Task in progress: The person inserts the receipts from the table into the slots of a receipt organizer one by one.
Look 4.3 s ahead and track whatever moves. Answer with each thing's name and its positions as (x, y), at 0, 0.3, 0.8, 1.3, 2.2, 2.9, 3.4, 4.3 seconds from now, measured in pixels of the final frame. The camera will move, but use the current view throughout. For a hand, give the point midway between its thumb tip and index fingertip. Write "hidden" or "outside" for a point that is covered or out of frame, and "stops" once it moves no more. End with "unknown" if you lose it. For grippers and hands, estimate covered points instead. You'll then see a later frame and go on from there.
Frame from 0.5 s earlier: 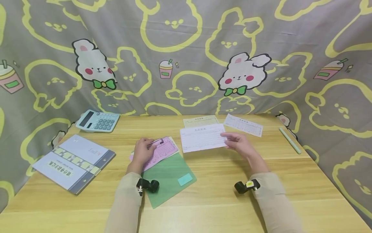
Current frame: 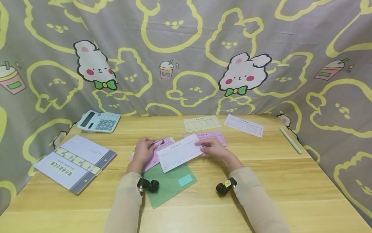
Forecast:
white paper receipt: (180, 153) (170, 157) (161, 157) (160, 155) (159, 153) stops
right hand: (199, 148) (188, 152) (177, 153) (175, 152) (173, 149) (172, 148) (185, 144) (223, 135)

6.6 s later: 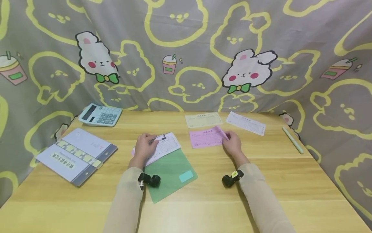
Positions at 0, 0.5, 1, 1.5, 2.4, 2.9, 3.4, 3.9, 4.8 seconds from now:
pink paper receipt: (208, 137) (208, 144) (208, 144) (199, 139) (169, 151) (163, 151) stops
right hand: (225, 137) (225, 133) (228, 139) (221, 134) (187, 144) (178, 147) stops

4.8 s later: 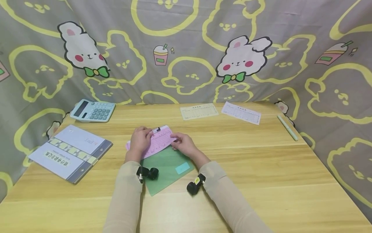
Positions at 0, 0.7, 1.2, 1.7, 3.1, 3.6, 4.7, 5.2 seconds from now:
pink paper receipt: (158, 142) (157, 141) (155, 141) (152, 138) stops
white paper receipt: (241, 113) (241, 113) (241, 113) (241, 113) (241, 114) (241, 120) (241, 123) (243, 124)
right hand: (170, 141) (169, 139) (171, 137) (200, 116) (253, 120) (255, 123) (258, 123) (261, 125)

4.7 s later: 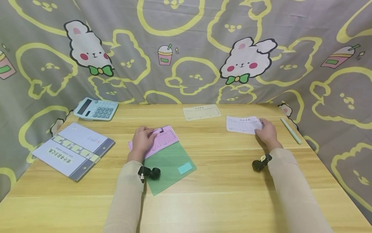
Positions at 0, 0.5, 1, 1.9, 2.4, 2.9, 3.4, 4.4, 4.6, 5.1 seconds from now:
white paper receipt: (244, 125) (247, 126) (235, 128) (185, 140) (170, 148) (163, 148) (160, 145) (159, 143) stops
right hand: (261, 125) (264, 127) (253, 130) (204, 135) (190, 138) (180, 140) (177, 138) (175, 137) stops

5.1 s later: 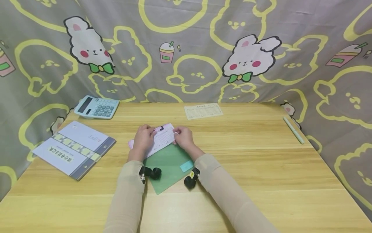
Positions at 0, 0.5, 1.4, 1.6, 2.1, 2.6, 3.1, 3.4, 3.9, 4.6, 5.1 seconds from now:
pale yellow paper receipt: (203, 111) (203, 111) (203, 111) (203, 111) (203, 111) (203, 111) (204, 118) (204, 118) (204, 119) (208, 118) (209, 119)
right hand: (174, 134) (173, 134) (190, 120) (199, 113) (212, 109) (215, 113) (218, 119) (216, 115) (215, 116) (220, 120) (224, 122)

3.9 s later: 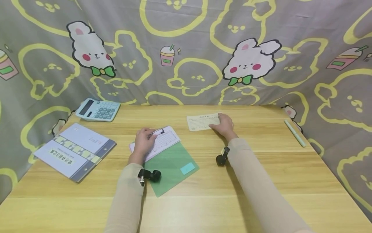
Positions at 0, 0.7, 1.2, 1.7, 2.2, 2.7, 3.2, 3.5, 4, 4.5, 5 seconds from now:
pale yellow paper receipt: (204, 122) (208, 120) (209, 121) (201, 120) (190, 117) (178, 138) (169, 148) (165, 150) (161, 147) (161, 144) (160, 145)
right hand: (215, 119) (220, 123) (224, 125) (217, 122) (208, 117) (198, 132) (186, 139) (181, 141) (177, 141) (176, 136) (175, 140)

